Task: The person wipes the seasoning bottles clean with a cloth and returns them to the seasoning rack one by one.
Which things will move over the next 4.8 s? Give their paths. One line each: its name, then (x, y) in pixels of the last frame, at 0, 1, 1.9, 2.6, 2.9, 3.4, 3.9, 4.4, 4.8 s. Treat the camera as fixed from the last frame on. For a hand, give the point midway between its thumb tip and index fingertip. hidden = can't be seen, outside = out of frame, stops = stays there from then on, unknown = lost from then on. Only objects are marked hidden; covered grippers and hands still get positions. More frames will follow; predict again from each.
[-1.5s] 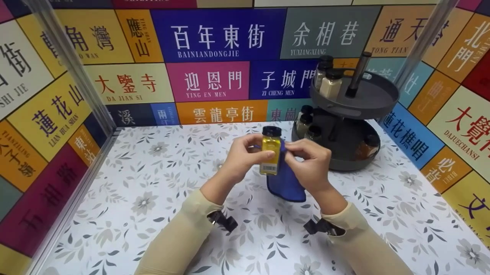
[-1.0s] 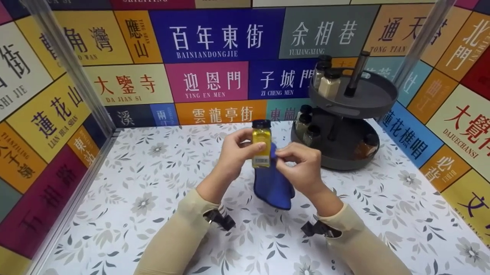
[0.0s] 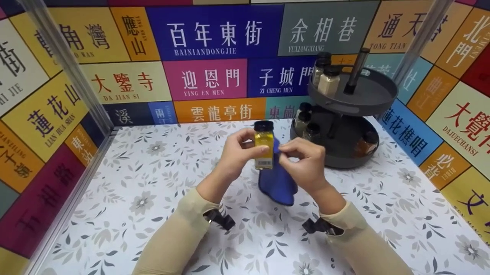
yellow seasoning bottle with black cap: (264, 145) (269, 152) (270, 152) (253, 138) (262, 145) (268, 150) (258, 142) (271, 156) (262, 168)
blue cleaning cloth: (277, 178) (283, 175) (286, 176) (265, 183) (279, 181) (281, 176) (272, 185) (291, 171) (292, 160)
left hand: (271, 139) (276, 144) (277, 146) (261, 130) (270, 137) (275, 143) (266, 134) (278, 151) (268, 163)
right hand: (284, 148) (288, 142) (289, 143) (275, 157) (282, 150) (287, 146) (278, 154) (295, 138) (302, 132)

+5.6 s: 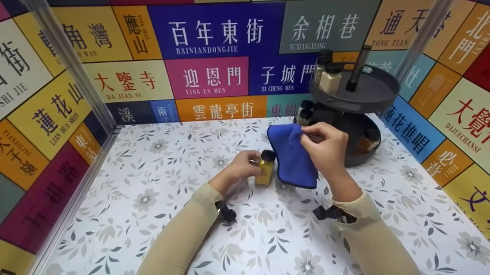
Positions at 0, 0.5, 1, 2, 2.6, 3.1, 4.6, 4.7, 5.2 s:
yellow seasoning bottle with black cap: (265, 168) (275, 154) (256, 137) (260, 140) (273, 153) (256, 136) (267, 145) (271, 149) (258, 137)
blue cleaning cloth: (292, 156) (290, 165) (272, 179) (277, 178) (289, 173) (270, 183) (284, 178) (290, 174) (276, 183)
left hand: (270, 165) (281, 148) (263, 129) (268, 132) (281, 146) (264, 129) (275, 138) (280, 142) (267, 130)
right hand: (306, 127) (293, 135) (278, 153) (280, 149) (293, 137) (277, 153) (287, 143) (293, 139) (279, 152)

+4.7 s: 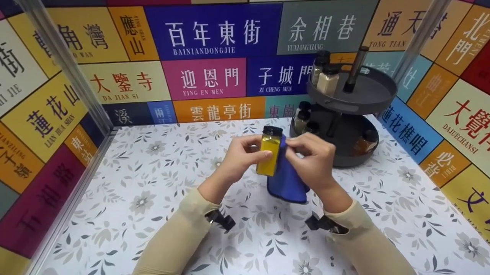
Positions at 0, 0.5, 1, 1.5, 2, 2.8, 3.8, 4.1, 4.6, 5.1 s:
yellow seasoning bottle with black cap: (269, 151) (256, 139) (267, 148) (263, 144) (257, 140) (258, 142) (266, 151) (254, 141) (266, 152) (260, 145)
blue cleaning cloth: (287, 176) (273, 185) (285, 177) (277, 180) (271, 185) (275, 184) (284, 178) (271, 186) (284, 179) (278, 184)
left hand: (277, 144) (264, 131) (275, 140) (270, 136) (265, 133) (265, 135) (273, 145) (263, 133) (274, 147) (268, 138)
right hand: (291, 141) (276, 154) (288, 143) (282, 148) (277, 154) (278, 154) (286, 146) (275, 158) (287, 145) (280, 152)

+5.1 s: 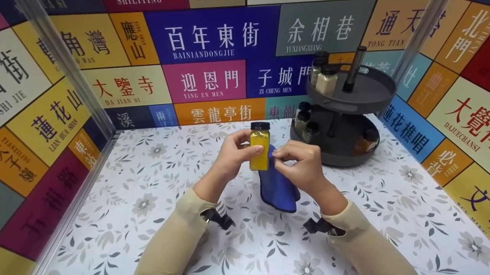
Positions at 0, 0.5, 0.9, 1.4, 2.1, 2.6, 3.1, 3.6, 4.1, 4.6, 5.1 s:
yellow seasoning bottle with black cap: (260, 146) (263, 148) (269, 153) (265, 149) (257, 150) (249, 160) (250, 163) (255, 143) (267, 148) (264, 145) (270, 151)
blue cleaning cloth: (278, 184) (285, 186) (290, 176) (289, 186) (276, 203) (295, 173) (294, 172) (291, 158) (285, 171) (276, 186) (286, 167)
left hand: (267, 139) (271, 141) (276, 146) (272, 143) (262, 145) (252, 157) (255, 160) (263, 140) (274, 142) (271, 139) (277, 148)
right hand: (279, 153) (283, 151) (289, 143) (285, 152) (274, 172) (301, 145) (304, 141) (304, 132) (285, 139) (283, 150) (294, 134)

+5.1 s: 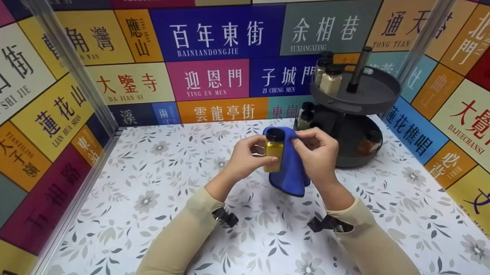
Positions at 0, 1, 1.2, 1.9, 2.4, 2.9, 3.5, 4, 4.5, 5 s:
yellow seasoning bottle with black cap: (273, 150) (274, 149) (274, 150) (267, 143) (277, 153) (273, 148) (266, 141) (275, 150) (272, 147) (262, 140)
blue cleaning cloth: (289, 167) (288, 173) (288, 167) (279, 181) (291, 175) (286, 168) (276, 184) (289, 173) (283, 173) (272, 180)
left hand: (280, 147) (279, 145) (281, 147) (274, 140) (283, 149) (279, 144) (272, 136) (282, 146) (279, 143) (270, 133)
right hand: (298, 134) (292, 138) (297, 134) (285, 147) (292, 138) (294, 136) (281, 150) (292, 137) (289, 139) (279, 148)

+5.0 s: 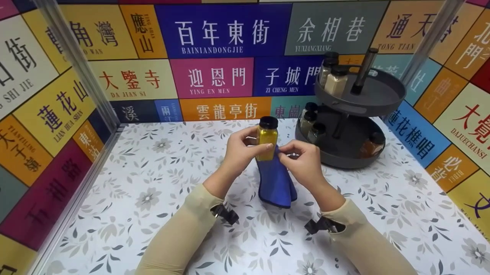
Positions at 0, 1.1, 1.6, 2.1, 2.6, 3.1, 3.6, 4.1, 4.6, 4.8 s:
yellow seasoning bottle with black cap: (266, 139) (273, 146) (264, 138) (275, 147) (274, 151) (266, 141) (272, 145) (274, 147) (267, 140) (267, 139)
blue cleaning cloth: (276, 180) (285, 172) (273, 184) (289, 175) (286, 171) (274, 181) (282, 178) (285, 170) (271, 176) (268, 180)
left hand: (274, 133) (281, 140) (271, 131) (282, 141) (283, 147) (273, 134) (279, 139) (282, 142) (274, 133) (274, 132)
right hand: (283, 148) (292, 142) (279, 155) (293, 140) (293, 140) (281, 149) (289, 143) (293, 135) (280, 147) (281, 149)

